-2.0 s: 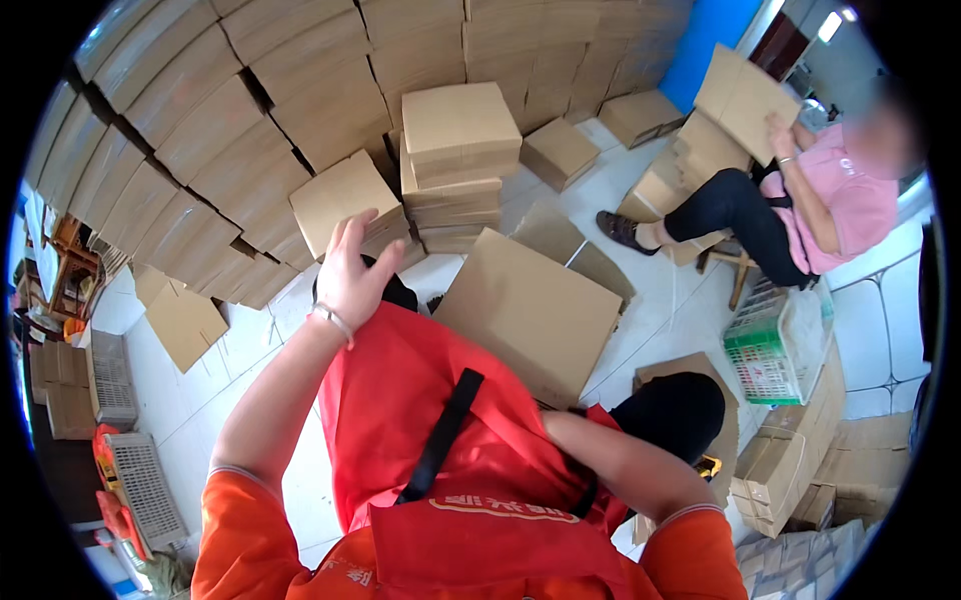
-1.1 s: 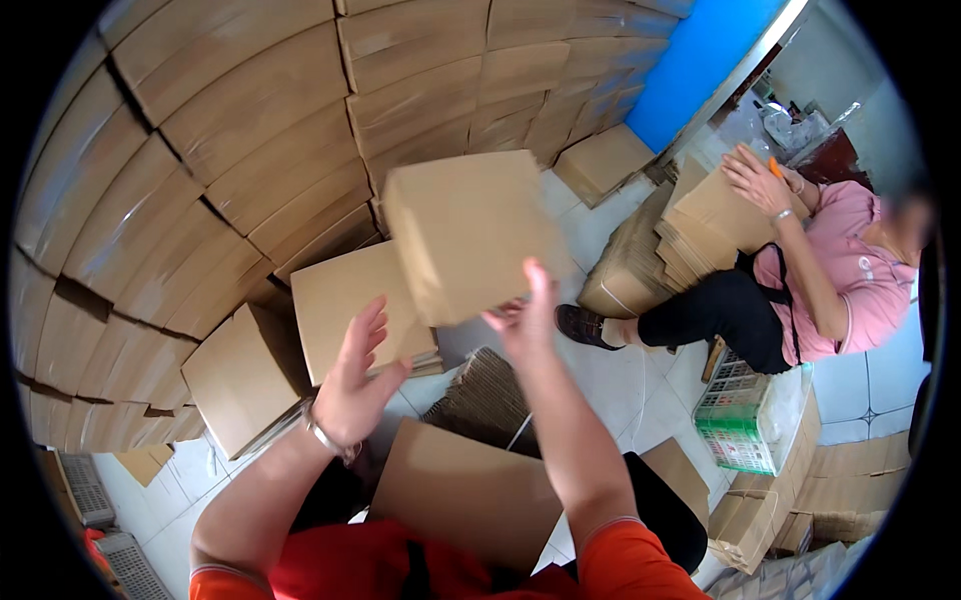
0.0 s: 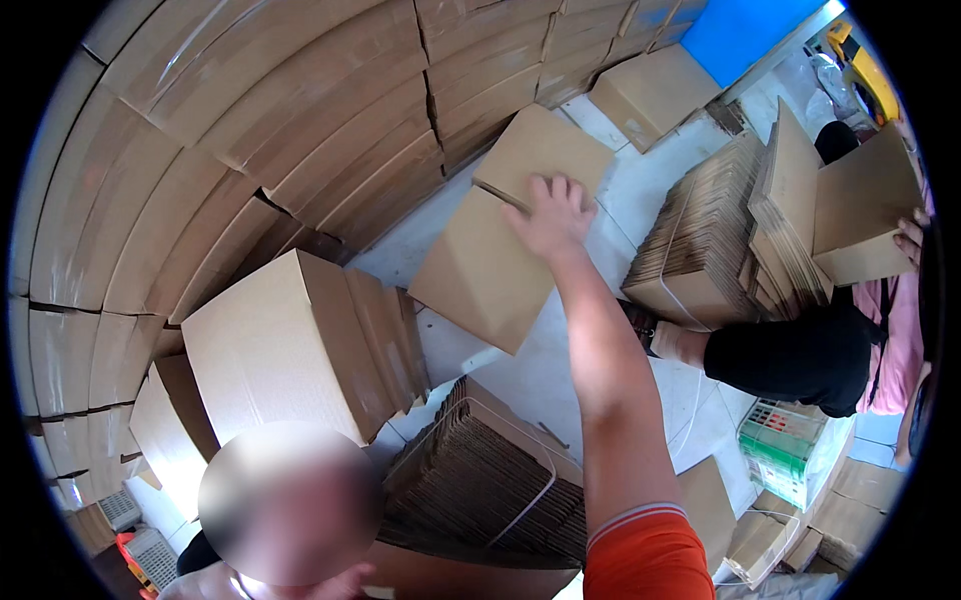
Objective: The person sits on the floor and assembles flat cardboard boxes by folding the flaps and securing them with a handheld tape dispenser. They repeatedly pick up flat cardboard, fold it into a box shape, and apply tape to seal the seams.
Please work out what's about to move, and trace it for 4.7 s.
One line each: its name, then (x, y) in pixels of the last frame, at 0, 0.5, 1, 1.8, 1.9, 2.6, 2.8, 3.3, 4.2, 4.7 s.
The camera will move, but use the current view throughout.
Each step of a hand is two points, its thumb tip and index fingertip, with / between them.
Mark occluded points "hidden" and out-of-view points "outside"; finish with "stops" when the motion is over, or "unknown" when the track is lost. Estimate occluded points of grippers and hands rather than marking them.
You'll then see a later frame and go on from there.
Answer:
closed brown cardboard box: (479, 271) (474, 275) (506, 168) (536, 172) stops
closed brown cardboard box: (544, 159) (558, 193) (592, 115) (586, 131) stops
closed brown cardboard box: (278, 349) (278, 349) (278, 349) (313, 306) (332, 294) (446, 267) (439, 271) (439, 261) (322, 313) (322, 313)
closed brown cardboard box: (378, 342) (378, 342) (378, 342) (378, 342) (378, 342) (326, 326) (315, 330) (309, 340) (113, 329) (246, 382)
closed brown cardboard box: (168, 429) (168, 429) (168, 429) (168, 429) (168, 429) (168, 429) (168, 429) (168, 429) (168, 429) (241, 453)
left hand: (351, 555)/(330, 478) (466, 296)/(460, 305) (487, 195)/(474, 189) (254, 366)/(257, 366) (270, 368)/(270, 353) (370, 379)/(400, 343) (369, 406)/(368, 338) (298, 423)/(263, 409) (117, 552)/(83, 471) (217, 504)/(224, 492)
right hand: (511, 213)/(538, 182) (545, 253)/(593, 230) (585, 172)/(600, 172) (357, 378)/(410, 295) (411, 333)/(453, 263) (519, 259)/(526, 248) (516, 263)/(515, 259) (485, 280)/(504, 303) (169, 527)/(177, 423) (208, 445)/(265, 389)

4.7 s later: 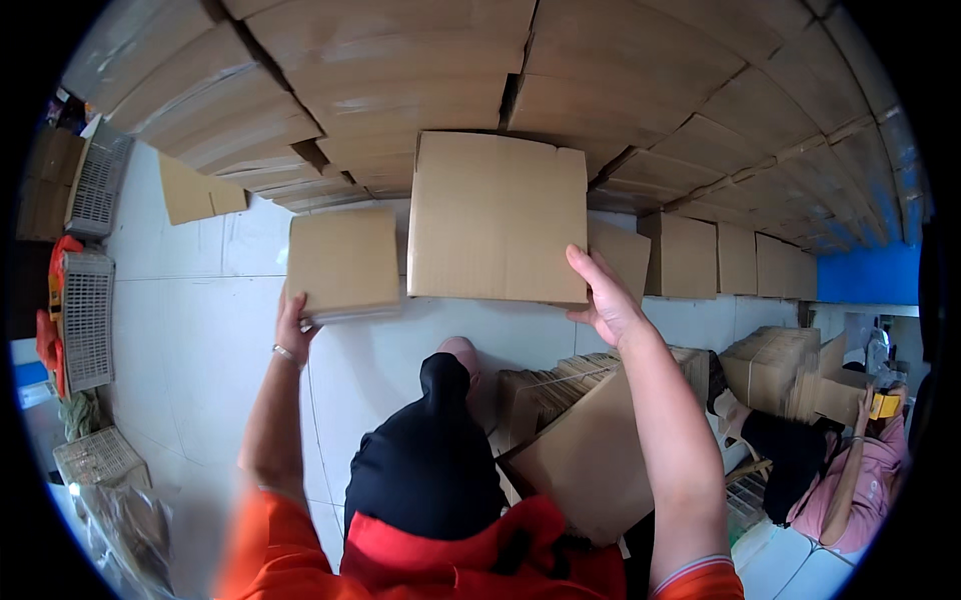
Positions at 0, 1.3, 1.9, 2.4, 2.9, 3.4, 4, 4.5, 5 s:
closed brown cardboard box: (499, 217) (542, 234) (527, 257) (529, 240) (629, 265) (718, 260) (713, 249) stops
closed brown cardboard box: (344, 262) (305, 252) (323, 228) stops
stack of flat cardboard blanks: (589, 457) (589, 457) (589, 457) (589, 457) (589, 457) (589, 457) (589, 457) (602, 441) (609, 463)
foldable brown cardboard carton: hidden hidden hidden hidden hidden hidden hidden (606, 433) (613, 453)
left hand: (297, 293)/(301, 286) (263, 286)/(262, 272) (306, 278)/(332, 305) (432, 277)/(432, 290) (594, 327)/(568, 309) (704, 287)/(674, 281) (685, 336)/(671, 293) (566, 405)/(529, 361) (544, 401)/(527, 361)
right hand: (571, 249)/(578, 247) (610, 247)/(646, 233) (647, 271)/(624, 288) (623, 260)/(608, 284) (657, 279)/(671, 264) (732, 297)/(733, 307) (750, 307)/(716, 316) (649, 491)/(655, 476) (645, 529)/(668, 515)

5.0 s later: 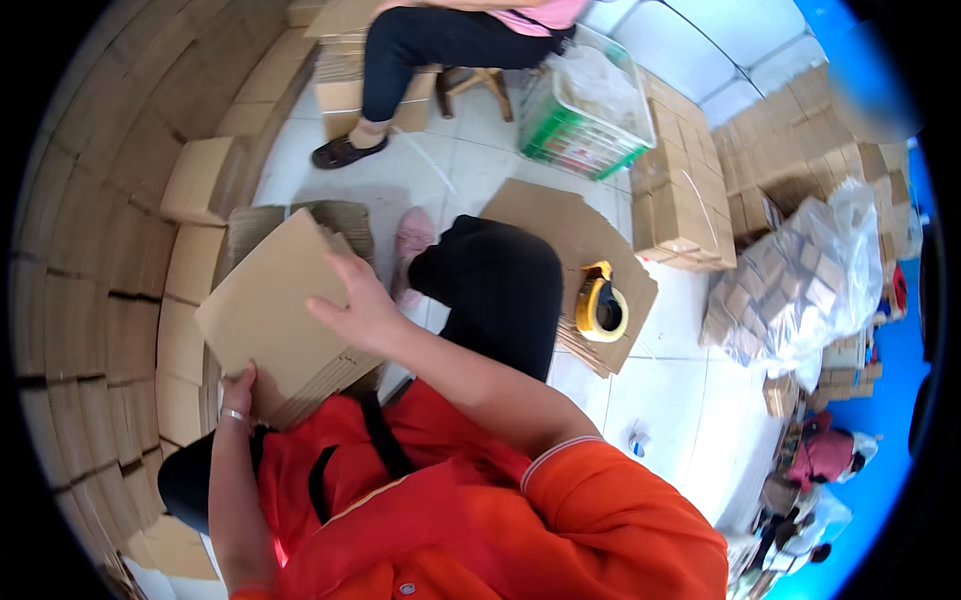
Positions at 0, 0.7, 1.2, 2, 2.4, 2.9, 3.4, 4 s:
stack of flat cardboard blanks: (290, 318) (301, 311) (285, 288) stops
foldable brown cardboard carton: (285, 312) (292, 304) (191, 230) (266, 333) (235, 362) (224, 329) (248, 331) (261, 341)
yellow tape dispenser: (601, 304) (610, 287) (507, 111) (335, 240) (312, 265) (295, 235) (351, 260) (328, 285)
left hand: (254, 361)/(245, 360) (252, 328)/(214, 295) (164, 327)/(143, 322) (259, 395)/(245, 394) (156, 332)/(154, 340) (158, 322)/(165, 337) (190, 345)/(192, 348) (213, 371)/(178, 329)
right hand: (327, 299)/(342, 258) (583, 296)/(608, 271) (549, 147)/(530, 117) (303, 239)/(320, 205) (311, 310)/(296, 260) (300, 262)/(293, 228) (343, 313)/(335, 260) (311, 294)/(309, 266)

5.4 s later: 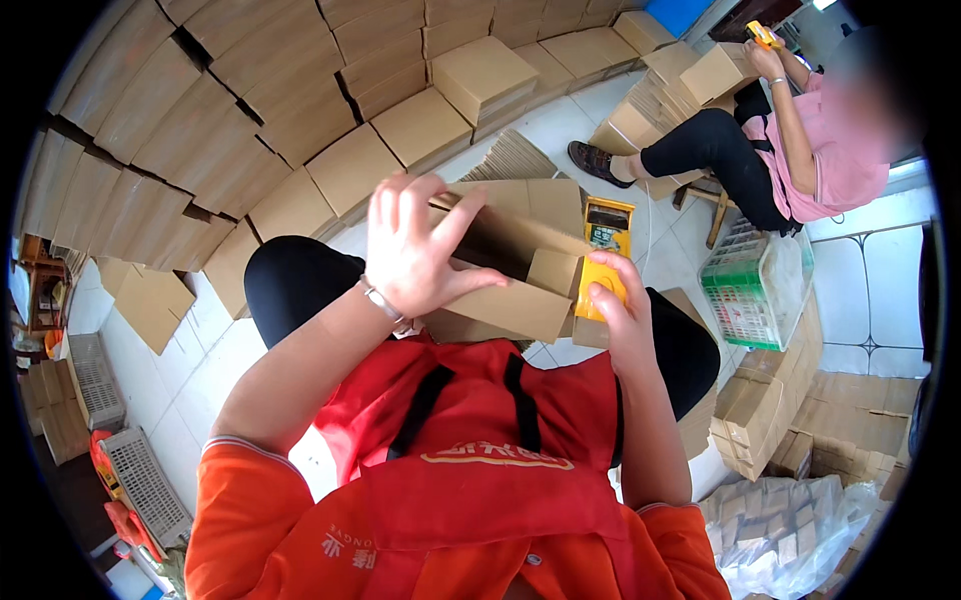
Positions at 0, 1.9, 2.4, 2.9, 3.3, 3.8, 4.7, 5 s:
foldable brown cardboard carton: (503, 267) (440, 284) (440, 284) (483, 290) (458, 276) (472, 273) (488, 268) (497, 274)
yellow tape dispenser: (604, 267) (567, 318) (512, 290) (451, 257) (446, 257) (600, 315) (630, 324) (617, 320)
left hand: (501, 281)/(474, 197) (479, 258)/(492, 266) (396, 217)/(400, 217) (443, 252)/(439, 240) (402, 313)/(448, 220) (411, 305)/(441, 200) (451, 323)/(539, 265) (459, 330)/(551, 297)
right hand: (581, 289)/(592, 259) (615, 389)/(599, 288) (556, 353)/(542, 262) (453, 244)/(460, 218) (453, 250)/(458, 223) (641, 356)/(617, 282) (655, 355)/(637, 300) (630, 342)/(617, 300)

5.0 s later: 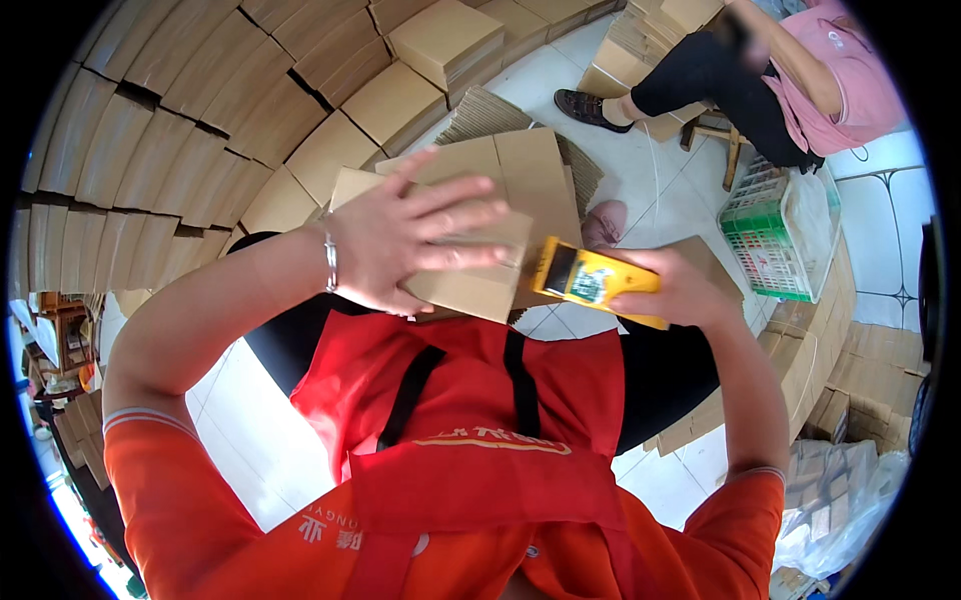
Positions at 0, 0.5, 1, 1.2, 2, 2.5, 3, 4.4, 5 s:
foldable brown cardboard carton: (438, 247) (406, 220) (374, 68) (369, 79) (381, 88) stops
foldable brown cardboard carton: (510, 180) (510, 180) (510, 180) (510, 180) (510, 180) (478, 218) (516, 190) (540, 275) (500, 219)
yellow tape dispenser: (601, 282) (567, 276) (630, 210) (620, 208) (617, 211) (632, 209) (661, 212) (664, 156) (609, 224)
left hand: (416, 311)/(505, 265) (485, 323)/(493, 279) (338, 131)/(361, 28) (376, 127)/(389, 64) (422, 177)/(413, 139) (407, 208)/(393, 172) (424, 229)/(417, 203) (442, 291)/(420, 283) (488, 295)/(471, 170)
right hand: (616, 307)/(602, 258) (562, 288)/(577, 253) (697, 202)/(663, 192) (683, 199)/(647, 195) (679, 199)/(644, 196) (672, 201)/(653, 187) (652, 188)/(640, 181) (674, 208)/(650, 174) (557, 240)/(590, 213)

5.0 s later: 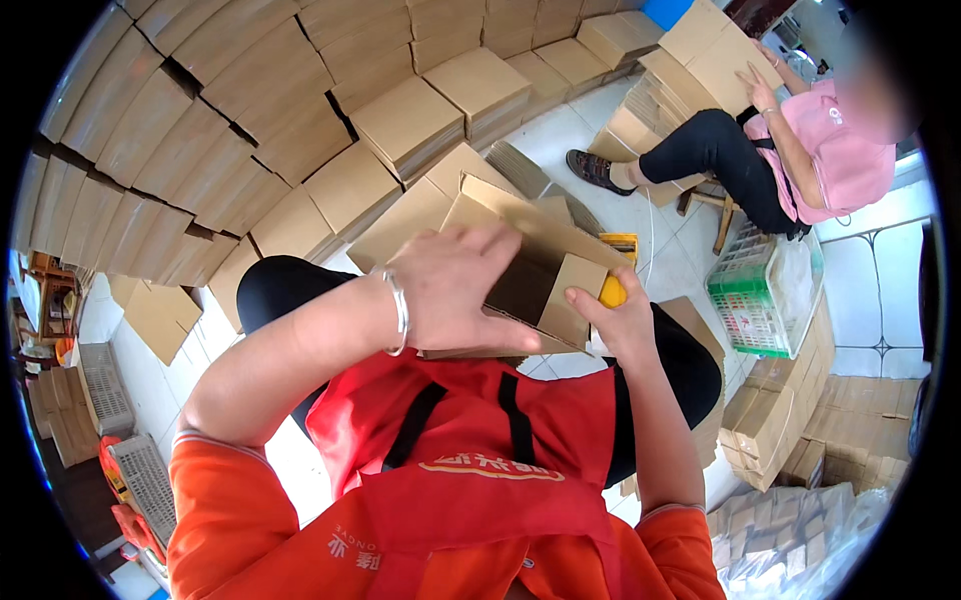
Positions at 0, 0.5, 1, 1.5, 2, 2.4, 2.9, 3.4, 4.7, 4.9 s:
foldable brown cardboard carton: (526, 270) (517, 254) (516, 260) (473, 269) (473, 269) (473, 269) (473, 269) (529, 285) (527, 264) (539, 265)
yellow tape dispenser: (616, 282) (610, 291) (673, 286) (605, 288) (595, 290) (600, 301) (598, 289) (491, 249) (637, 322) (666, 334)
left hand: (513, 338)/(508, 224) (531, 257)/(507, 173) (495, 245)/(497, 196) (521, 224)/(529, 237) (489, 228)/(500, 239) (528, 259)/(541, 264) (478, 211)/(482, 218) (467, 269)/(461, 252) (538, 344)/(615, 247) (542, 334)/(612, 271)
right hand: (570, 293)/(598, 270) (584, 291)/(589, 278) (699, 327)/(706, 259) (663, 346)/(638, 273) (652, 339)/(631, 267) (656, 364)/(641, 281) (652, 350)/(634, 295) (505, 241)/(512, 246) (668, 350)/(663, 334) (696, 362)/(701, 349)

